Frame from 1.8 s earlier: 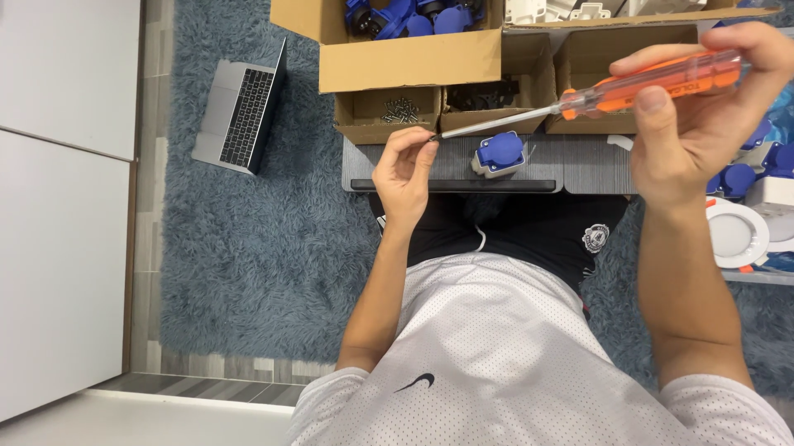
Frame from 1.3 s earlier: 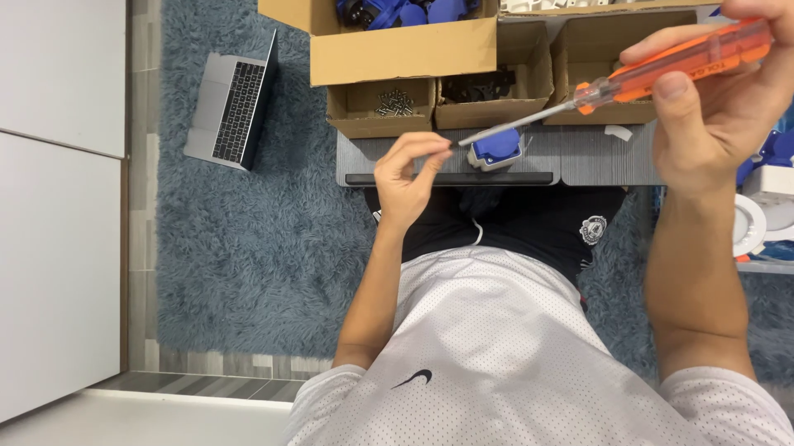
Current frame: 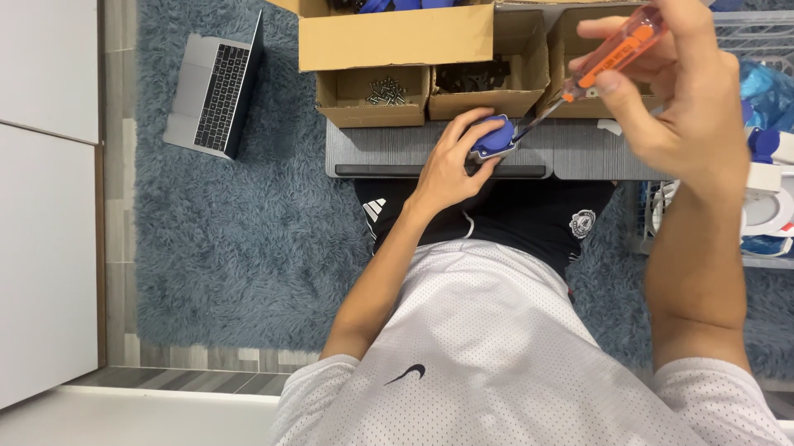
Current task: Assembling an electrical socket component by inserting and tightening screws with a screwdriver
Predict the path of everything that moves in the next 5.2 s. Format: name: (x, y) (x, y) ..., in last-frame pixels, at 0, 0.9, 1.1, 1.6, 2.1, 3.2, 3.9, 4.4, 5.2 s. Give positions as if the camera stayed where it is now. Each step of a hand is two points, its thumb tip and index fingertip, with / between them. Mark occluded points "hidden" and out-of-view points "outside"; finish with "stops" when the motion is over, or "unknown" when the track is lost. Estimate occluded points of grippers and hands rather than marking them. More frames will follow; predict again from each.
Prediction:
orange-handled screwdriver: (586, 78) (581, 80) (573, 79) (577, 79) (571, 78) (574, 77) (568, 81) stops
right hand: (602, 69)/(636, 2) (597, 91)/(609, 4) (582, 91)/outside (537, 78)/(610, 10) (566, 90)/(595, 8) (547, 70)/(601, 13) (562, 87)/(591, 4) (541, 75)/(585, 16) (535, 70)/(586, 26)

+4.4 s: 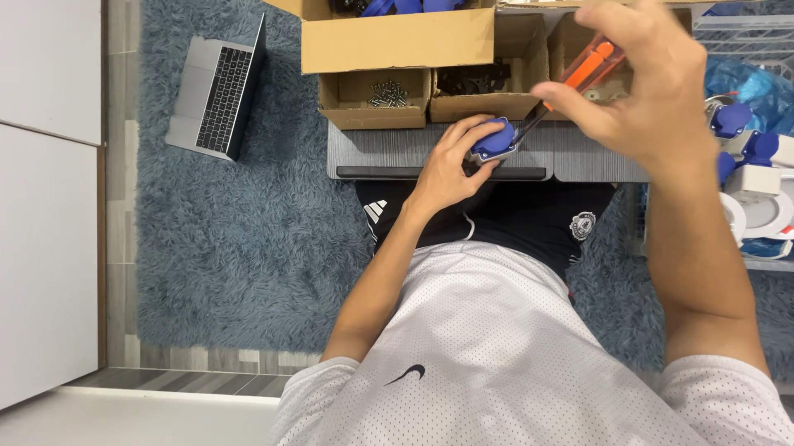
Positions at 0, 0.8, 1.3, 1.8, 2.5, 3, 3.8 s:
orange-handled screwdriver: (568, 87) (569, 89) (567, 88) (562, 89) (652, 116) (611, 147) (554, 152)
assembled blue and white socket: (493, 141) (493, 140) (494, 141) (494, 142) (492, 142) (493, 149) (508, 183)
left hand: (496, 162)/(502, 125) (496, 162)/(502, 125) (497, 161)/(503, 125) (497, 161)/(503, 126) (494, 163)/(500, 126) (498, 169)/(498, 129) (514, 202)/(514, 159)
right hand: (540, 78)/(584, 20) (535, 73)/(585, 30) (566, 101)/(567, 28) (533, 83)/(569, 28) (713, 84)/(755, 60) (635, 144)/(664, 136) (538, 198)/(550, 147)

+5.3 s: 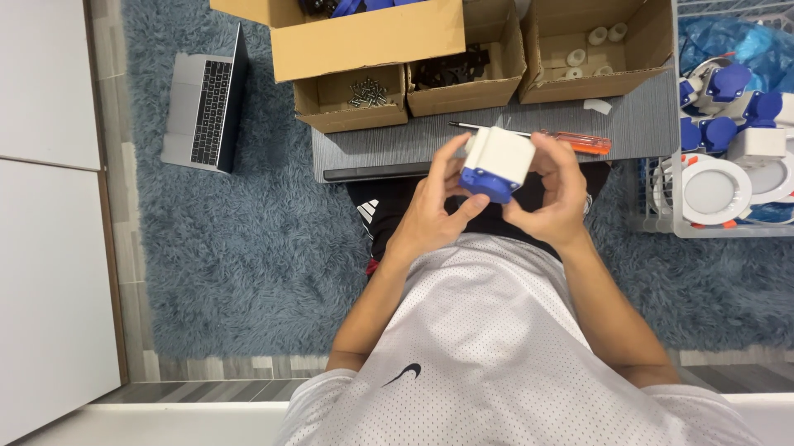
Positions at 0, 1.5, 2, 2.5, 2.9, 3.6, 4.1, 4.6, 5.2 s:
assembled blue and white socket: (496, 164) (482, 182) (483, 184) (486, 189) (489, 185) (490, 185) (509, 187) outside (697, 45)
left hand: (490, 201)/(468, 134) (483, 206)/(475, 151) (491, 219)/(470, 148) (487, 218)/(481, 153) (491, 210)/(479, 150) (491, 220)/(475, 147) (487, 203)/(484, 155) (462, 169)/(458, 138) (464, 174)/(460, 146)
right hand: (499, 192)/(537, 134) (502, 215)/(504, 143) (493, 213)/(498, 161) (504, 193)/(489, 155) (486, 217)/(504, 151) (492, 215)/(502, 164) (495, 208)/(510, 158) outside (711, 22)/(748, 7)

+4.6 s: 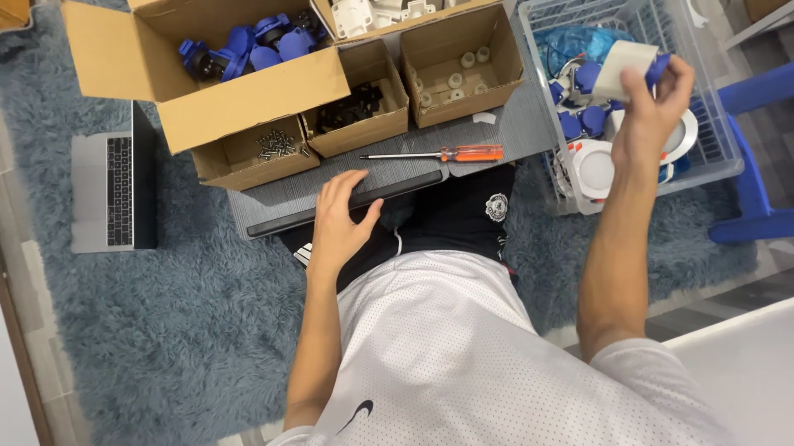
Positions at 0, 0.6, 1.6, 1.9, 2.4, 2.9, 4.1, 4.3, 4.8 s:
orange-handled screwdriver: (435, 155) (435, 155) (435, 155) (435, 155) (435, 155) (428, 152) (445, 138) stops
assembled blue and white socket: (630, 72) (555, 54) hidden hidden hidden hidden hidden hidden hidden
blue socket cover with black terminal block: hidden hidden hidden hidden (160, 62) (322, 187) (355, 173) stops
left hand: (379, 201)/(367, 174) (383, 205)/(372, 180) (241, 64)/(222, 58) (232, 62)/(223, 51) (200, 86)/(136, 35) (340, 206)/(314, 169) (360, 189)/(352, 159) stops
right hand: (624, 71)/(659, 59) (559, 35)/(581, 19) (493, 72)/(507, 45) (493, 73)/(505, 46) (576, 41)/(573, 41) (432, 161)/(428, 158) (360, 113)/(378, 91) (369, 97)/(382, 90) (376, 85)/(378, 90)

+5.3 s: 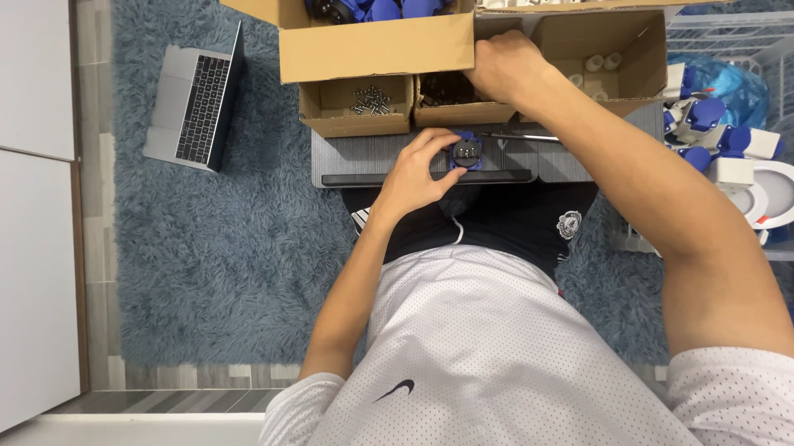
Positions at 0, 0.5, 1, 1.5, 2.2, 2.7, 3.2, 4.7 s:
blue socket cover with black terminal block: (465, 152) (464, 153) (469, 153) (478, 155) (476, 155) (473, 154) (474, 153) (487, 175)
black rubber gasket: hidden (495, 69) (517, 115) (479, 149) (476, 149) (474, 146) (474, 148) (487, 170)
left hand: (462, 169)/(460, 139) (461, 170)/(459, 140) (464, 174)/(459, 138) (464, 172)/(470, 163) (466, 161)/(471, 160) (466, 163)/(470, 161) (466, 165)/(469, 164) (491, 194)/(477, 164)
right hand: (488, 66)/(490, 73) (513, 64)/(495, 55) (539, 107)/(537, 80) (491, 140)/(496, 124) (488, 160)/(487, 156) (487, 158)/(486, 157) (486, 157)/(486, 159) (505, 161)/(502, 155)

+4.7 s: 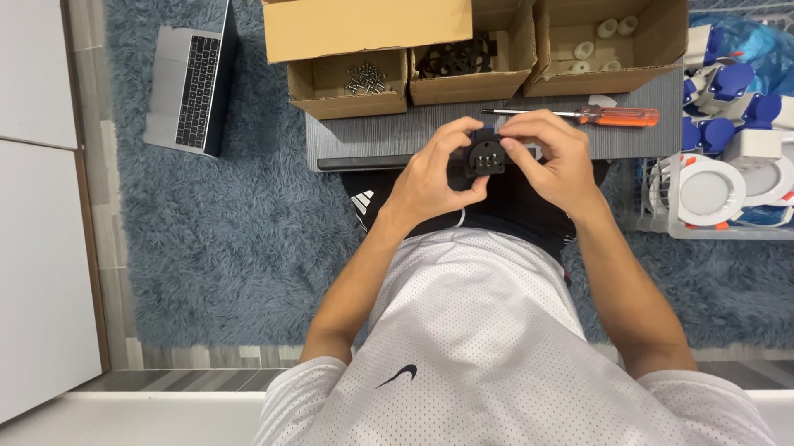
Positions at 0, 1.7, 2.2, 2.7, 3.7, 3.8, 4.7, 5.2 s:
blue socket cover with black terminal block: (485, 154) (451, 143) (461, 137) (461, 137) (416, 134) (417, 133) (464, 144) (463, 160)
black rubber gasket: (485, 149) (454, 139) (465, 132) (465, 133) (413, 132) (415, 132) hidden hidden
white socket housing: hidden hidden hidden hidden (488, 133) (470, 133) (466, 131) (461, 133)
left hand: (490, 174)/(474, 142) (467, 167)/(445, 130) (469, 167)/(449, 127) (471, 170)/(447, 132) (439, 160)/(399, 107) (439, 159)/(404, 113) (471, 173)/(475, 123) (470, 180)/(453, 111)

